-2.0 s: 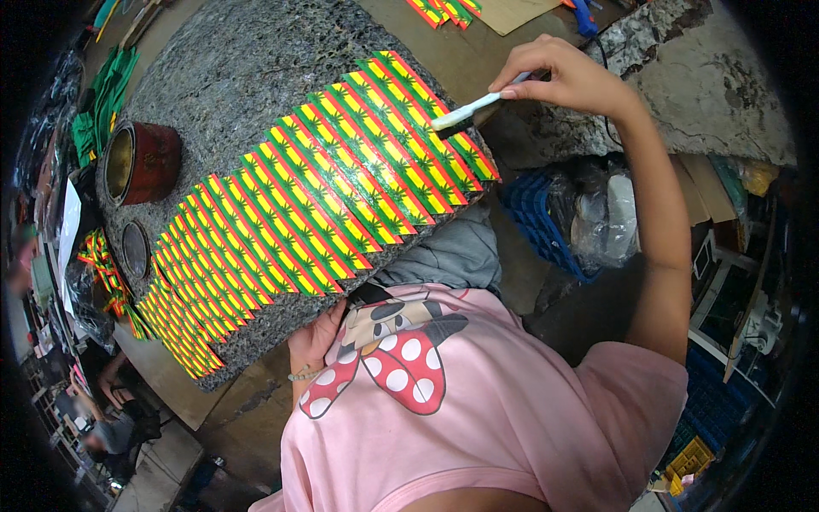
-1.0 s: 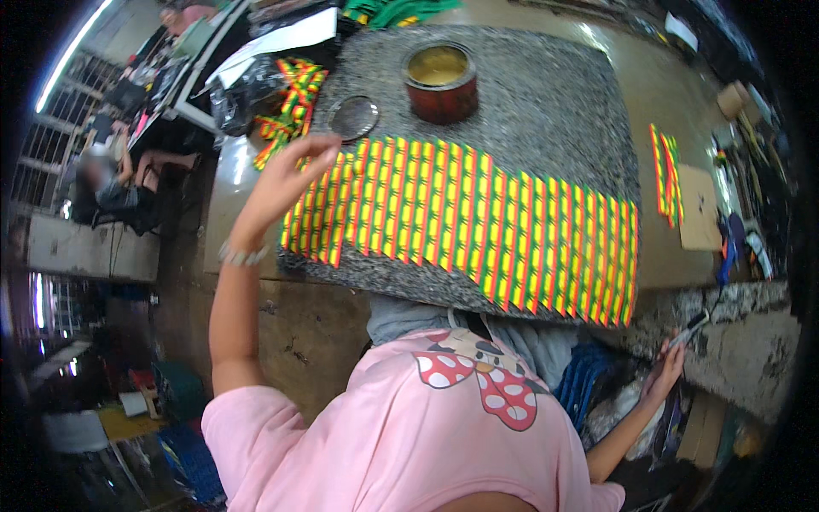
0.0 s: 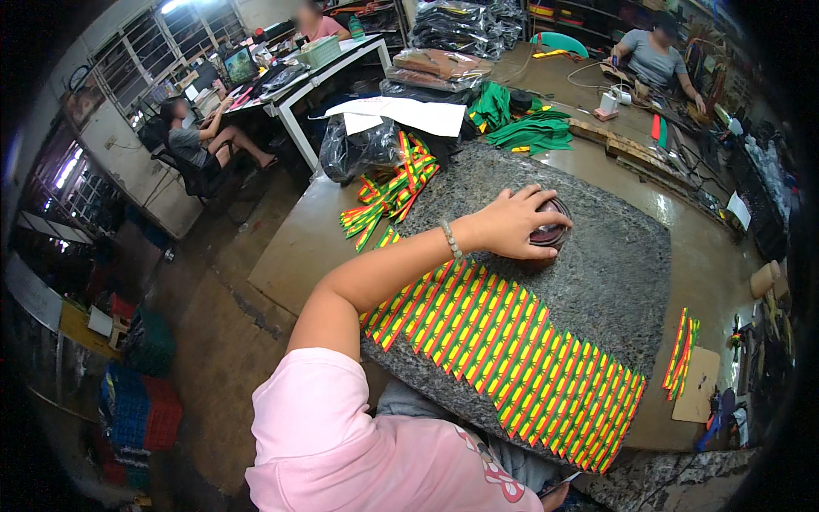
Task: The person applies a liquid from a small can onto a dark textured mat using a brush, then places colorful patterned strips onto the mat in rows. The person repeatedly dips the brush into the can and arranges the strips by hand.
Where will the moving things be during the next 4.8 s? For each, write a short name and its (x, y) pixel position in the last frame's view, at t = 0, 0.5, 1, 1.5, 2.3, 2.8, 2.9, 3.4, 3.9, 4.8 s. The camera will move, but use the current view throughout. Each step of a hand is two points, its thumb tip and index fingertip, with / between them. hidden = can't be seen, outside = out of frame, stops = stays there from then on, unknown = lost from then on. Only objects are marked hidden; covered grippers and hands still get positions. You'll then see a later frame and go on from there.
white toothbrush: (563, 483) (578, 477) (592, 471) (589, 486) (629, 401) (292, 243) (289, 244) (291, 249) (297, 239) (297, 239)
small red glue can: (543, 233) (533, 241) (535, 239) (397, 167) (305, 242) stops
round metal can lid: (548, 220) (547, 220) (548, 224) (385, 162) (295, 229) stops
left hand: (551, 259)/(566, 224) (573, 254)/(569, 222) (564, 259)/(579, 218) (413, 205)/(408, 135) (540, 382)/(553, 361) (306, 259)/(320, 266) (295, 259)/(307, 266) (279, 256)/(303, 258) (278, 298)/(301, 291) (354, 280)/(343, 267)
right hand: (565, 481)/(562, 476) (569, 473)/(566, 469) (584, 475)/(584, 471) (590, 474)/(590, 470) (628, 407)/(633, 395) outside outside outside outside (676, 311)/(668, 317)

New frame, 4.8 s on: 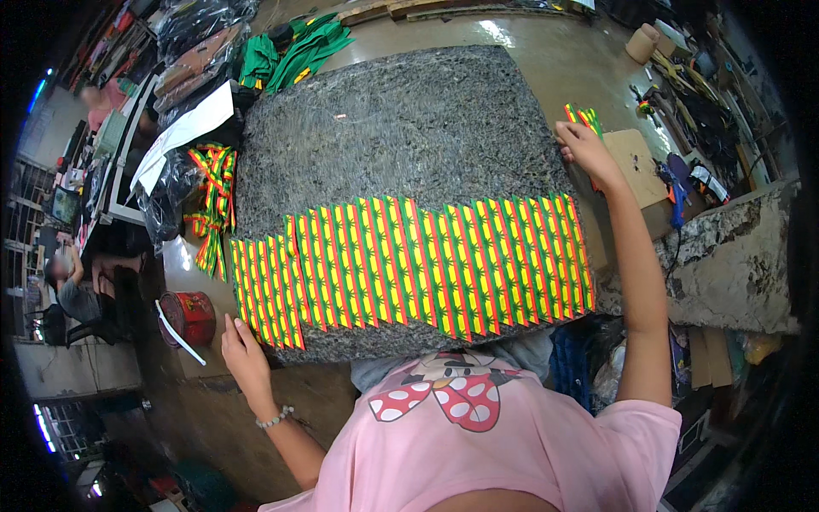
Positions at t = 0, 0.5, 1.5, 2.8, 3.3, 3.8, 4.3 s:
dark speckled slab mat: (397, 198) (406, 200) (404, 171) (395, 237) (379, 241) (351, 248) (383, 236)
bunch of colorful patterned strips: (586, 128) (586, 128) hidden (570, 168) (559, 131) (571, 136) (605, 122)
left hand: (236, 322)/(225, 316) (229, 311)/(234, 324) (241, 285)/(261, 292) (231, 345)/(234, 356) (241, 345)/(242, 352) (250, 343)/(252, 347) (245, 341)/(249, 345)
right hand: (558, 124)/(553, 134) (554, 133)/(555, 143) (623, 93)/(616, 90) (558, 140)/(580, 138) (554, 133)/(565, 135) (576, 142)/(590, 140) (600, 105)/(600, 105)

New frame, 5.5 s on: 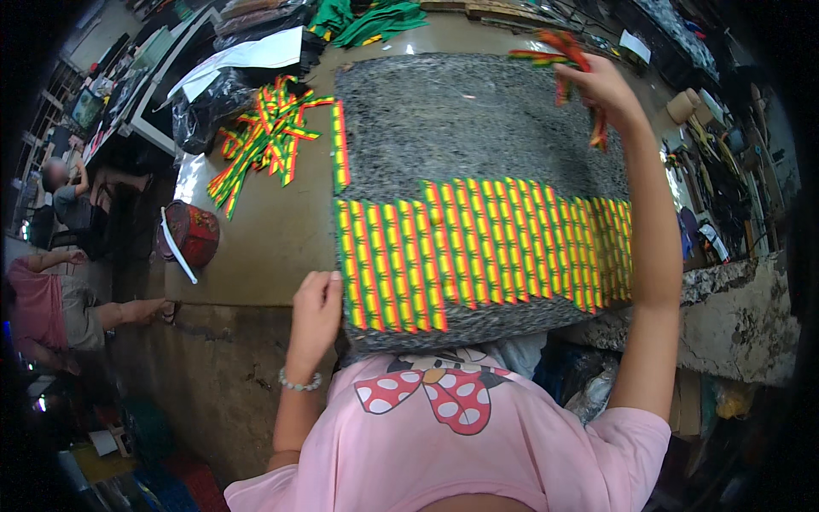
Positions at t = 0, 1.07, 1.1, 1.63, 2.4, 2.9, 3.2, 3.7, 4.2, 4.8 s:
dark speckled slab mat: (493, 189) (487, 168) stops
bunch of colorful patterned strips: (572, 67) (246, 208) (250, 217) (225, 230) stops
red-yellow-green patterned strip: (339, 143) (339, 143) (339, 143) (346, 129) (344, 120) (355, 140) (348, 140) (330, 144) stops
red-yellow-green patterned strip: hidden hidden hidden hidden hidden hidden hidden (288, 151) (329, 96) (380, 137)
left hand: (335, 276)/(334, 289) (236, 154)/(253, 160) (244, 157)/(252, 163) (317, 164)/(312, 126) (347, 86)/(350, 85) (360, 114)/(350, 112) (344, 101)/(333, 92) (288, 168)/(280, 159) (316, 81)/(311, 80) (370, 104)/(361, 102)
right hand: (555, 66)/(559, 72) (277, 233)/(284, 242) (284, 236)/(294, 241) (354, 160)/(372, 150) (357, 158)/(354, 165) (368, 175)/(375, 164) (367, 174)/(374, 169) (371, 133)/(383, 134) (312, 108)/(327, 79) (384, 160)/(391, 149)

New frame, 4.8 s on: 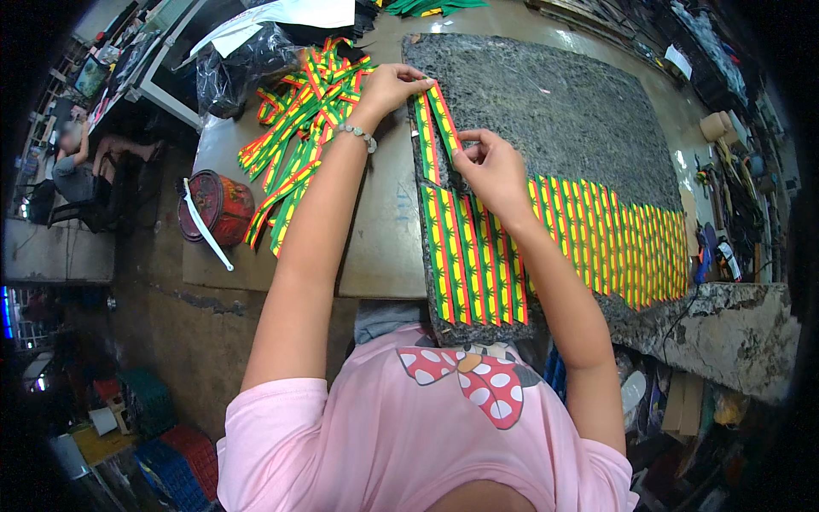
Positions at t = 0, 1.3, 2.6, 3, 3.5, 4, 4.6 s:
white toothbrush: (203, 228) (203, 228) (246, 140) (215, 185) (233, 207) (498, 136) (468, 70)
round metal can lid: (198, 205) (198, 205) (181, 214) (204, 274) (215, 265) stops
left hand: (434, 86)/(419, 82) (147, 221)/(149, 202) (179, 172)/(179, 176) (187, 279)/(194, 292) (240, 288)/(235, 283) (468, 252)/(474, 189) (470, 260)/(471, 190)
right hand: (458, 153)/(463, 141) (345, 140)/(365, 154) (227, 169)/(240, 161) (233, 165)/(229, 157) (243, 196)/(254, 200) (519, 146)/(508, 128) (491, 86)/(480, 76)

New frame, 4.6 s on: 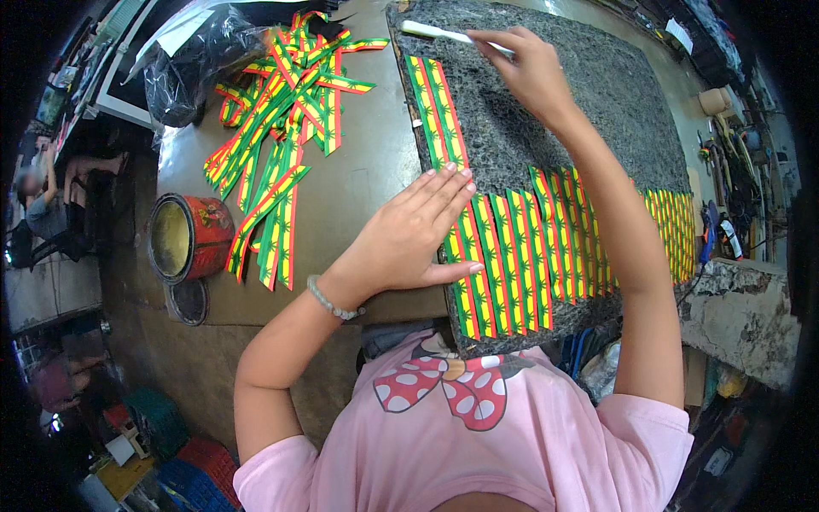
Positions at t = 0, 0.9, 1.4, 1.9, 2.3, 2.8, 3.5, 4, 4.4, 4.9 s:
white toothbrush: (457, 37) (483, 90) (465, 104) (162, 186) (149, 216) (483, 93) (491, 160) (513, 178) (479, 131) (481, 173)
left hand: (474, 266)/(471, 184) (478, 263)/(470, 185) (482, 264)/(475, 185) (496, 262)/(485, 182) (498, 259)/(504, 193) (489, 250)/(482, 183) (463, 228)/(460, 190) (396, 175)/(410, 153) (395, 175)/(413, 156) (386, 170)/(405, 149)
right hand: (485, 56)/(472, 44) (512, 97)/(499, 86) (495, 101)/(483, 93) (203, 146)/(191, 147) (185, 193)/(181, 193) (515, 113)/(501, 103) (518, 161)/(511, 154) (542, 170)/(536, 168) (516, 135)/(506, 131) (513, 165)/(505, 158)

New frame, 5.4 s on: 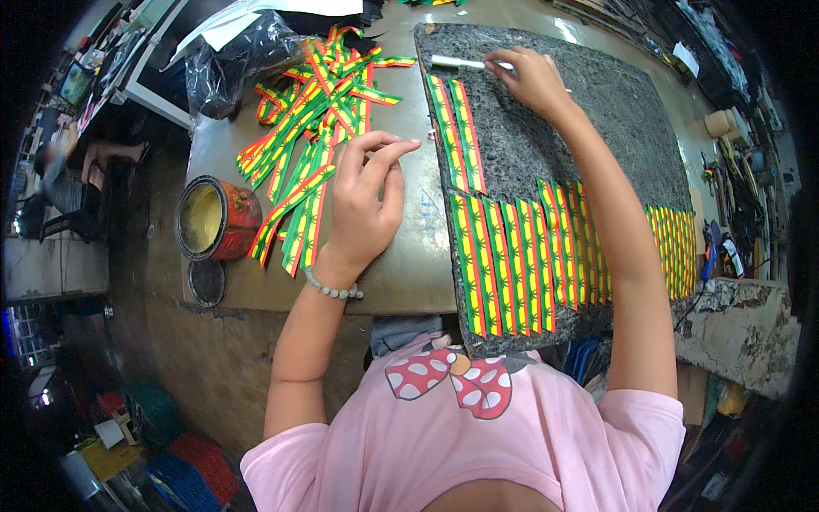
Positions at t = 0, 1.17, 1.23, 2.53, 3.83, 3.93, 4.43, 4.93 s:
white toothbrush: (480, 65) (447, 49) (447, 50) (327, 166) (219, 126) (215, 128) (223, 176) (240, 179)
round metal can lid: (207, 280) (207, 280) (207, 280) (207, 280) (216, 203) (213, 206) (208, 212) (208, 212)
left hand: (395, 166)/(412, 147) (426, 100)/(422, 85) (427, 101)/(422, 85) unknown
right hand: (493, 65)/(493, 57) (445, 82)/(453, 78) (445, 82)/(453, 77) (332, 228)/(334, 209) (208, 175)/(234, 158) (204, 173)/(229, 154) (229, 192)/(223, 172) (303, 212)/(299, 194)

